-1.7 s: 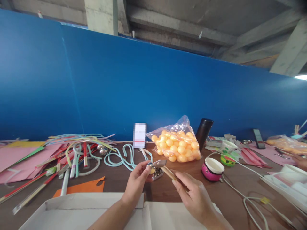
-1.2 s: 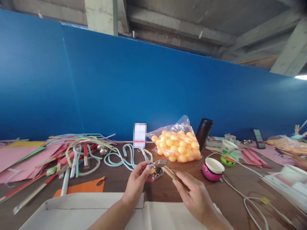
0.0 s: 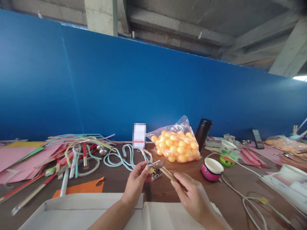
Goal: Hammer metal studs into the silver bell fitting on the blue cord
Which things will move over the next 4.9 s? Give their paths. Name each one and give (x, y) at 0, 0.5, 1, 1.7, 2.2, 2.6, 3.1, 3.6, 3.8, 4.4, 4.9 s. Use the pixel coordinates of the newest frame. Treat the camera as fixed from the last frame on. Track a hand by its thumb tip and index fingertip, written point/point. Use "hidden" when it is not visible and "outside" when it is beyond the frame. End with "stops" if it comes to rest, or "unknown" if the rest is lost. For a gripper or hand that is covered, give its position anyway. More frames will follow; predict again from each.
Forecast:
small wooden-handled hammer: (170, 176) (170, 176) (176, 170) (185, 175) (184, 177) (181, 175) (200, 193) stops
right hand: (176, 182)/(170, 174) (176, 182)/(170, 174) (181, 176)/(178, 168) (191, 179)/(186, 174) (186, 179)/(183, 175) (182, 175)/(178, 171) (164, 170)/(162, 173) (158, 169)/(157, 170) (159, 168)/(158, 169) (157, 164)/(158, 166) (156, 167)/(155, 168)

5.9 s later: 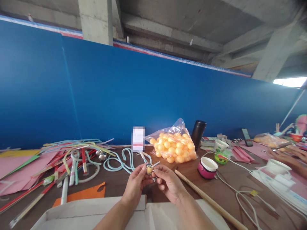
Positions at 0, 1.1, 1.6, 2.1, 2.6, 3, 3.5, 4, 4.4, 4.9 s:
small wooden-handled hammer: (197, 190) (197, 190) (197, 190) (197, 190) (197, 190) (197, 190) (197, 190) (182, 178) (184, 177) (172, 174)
right hand: (156, 170)/(155, 171) (155, 169)/(156, 171) (155, 169)/(156, 171) (155, 169)/(155, 171) (155, 169)/(156, 172) (155, 169)/(156, 172) (155, 170)/(157, 173) (188, 184)/(186, 180) (192, 184)/(187, 179) (176, 180)/(170, 172)

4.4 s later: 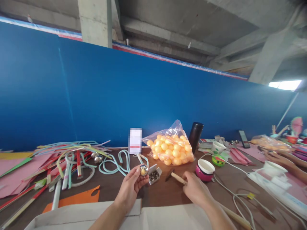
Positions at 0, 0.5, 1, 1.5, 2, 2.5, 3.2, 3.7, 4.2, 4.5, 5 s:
small wooden-handled hammer: (181, 180) (167, 177) (166, 177) (166, 177) (164, 180) (164, 180) (163, 179) stops
right hand: (189, 186)/(184, 182) (172, 183)/(166, 175) (170, 183)/(164, 174) (171, 183)/(165, 174) (170, 184)/(163, 176) (169, 185)/(162, 175) (169, 184)/(163, 174) (169, 184)/(164, 174) (170, 186)/(164, 175) (168, 186)/(163, 176) (170, 186)/(165, 173)

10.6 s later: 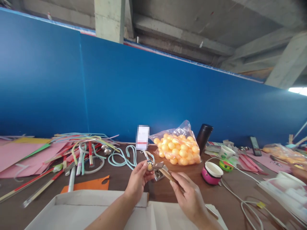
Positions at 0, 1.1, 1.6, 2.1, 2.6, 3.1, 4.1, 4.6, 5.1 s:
small ball with silver studs: (150, 166) (150, 166) (151, 167) (151, 167) (152, 167) (152, 167) (146, 165) (143, 163) (143, 163)
left hand: (148, 163)/(150, 163) (149, 163)/(150, 162) (149, 164)/(150, 162) (150, 164)/(151, 162) (150, 165)/(151, 162) (150, 165)/(151, 162) (144, 162)/(143, 160) (141, 162)/(141, 160) (141, 160)/(141, 159)
right hand: (174, 183)/(169, 174) (175, 183)/(169, 174) (174, 183)/(169, 174) (175, 184)/(169, 174) (175, 183)/(170, 173) (176, 182)/(170, 173) (152, 146)/(151, 145) (148, 147)/(143, 137) (153, 141)/(148, 132)

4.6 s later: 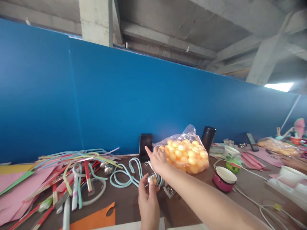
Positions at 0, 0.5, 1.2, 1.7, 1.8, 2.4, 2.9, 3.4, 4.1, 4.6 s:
small ball with silver studs: (152, 180) (153, 179) (157, 179) (162, 182) (163, 183) (166, 185) stops
left hand: (151, 179)/(148, 175) (151, 177)/(149, 174) (157, 181)/(154, 175) (162, 184)/(159, 177) (164, 184)/(160, 177) (168, 186)/(164, 178) stops
right hand: (154, 158)/(147, 147) (158, 150)/(151, 141) (179, 176)/(174, 167) (185, 187)/(179, 181) (186, 187)/(179, 183) (185, 185)/(179, 182) (173, 185)/(172, 188) (171, 184)/(171, 190) (172, 183)/(171, 188) (172, 180)/(169, 183)

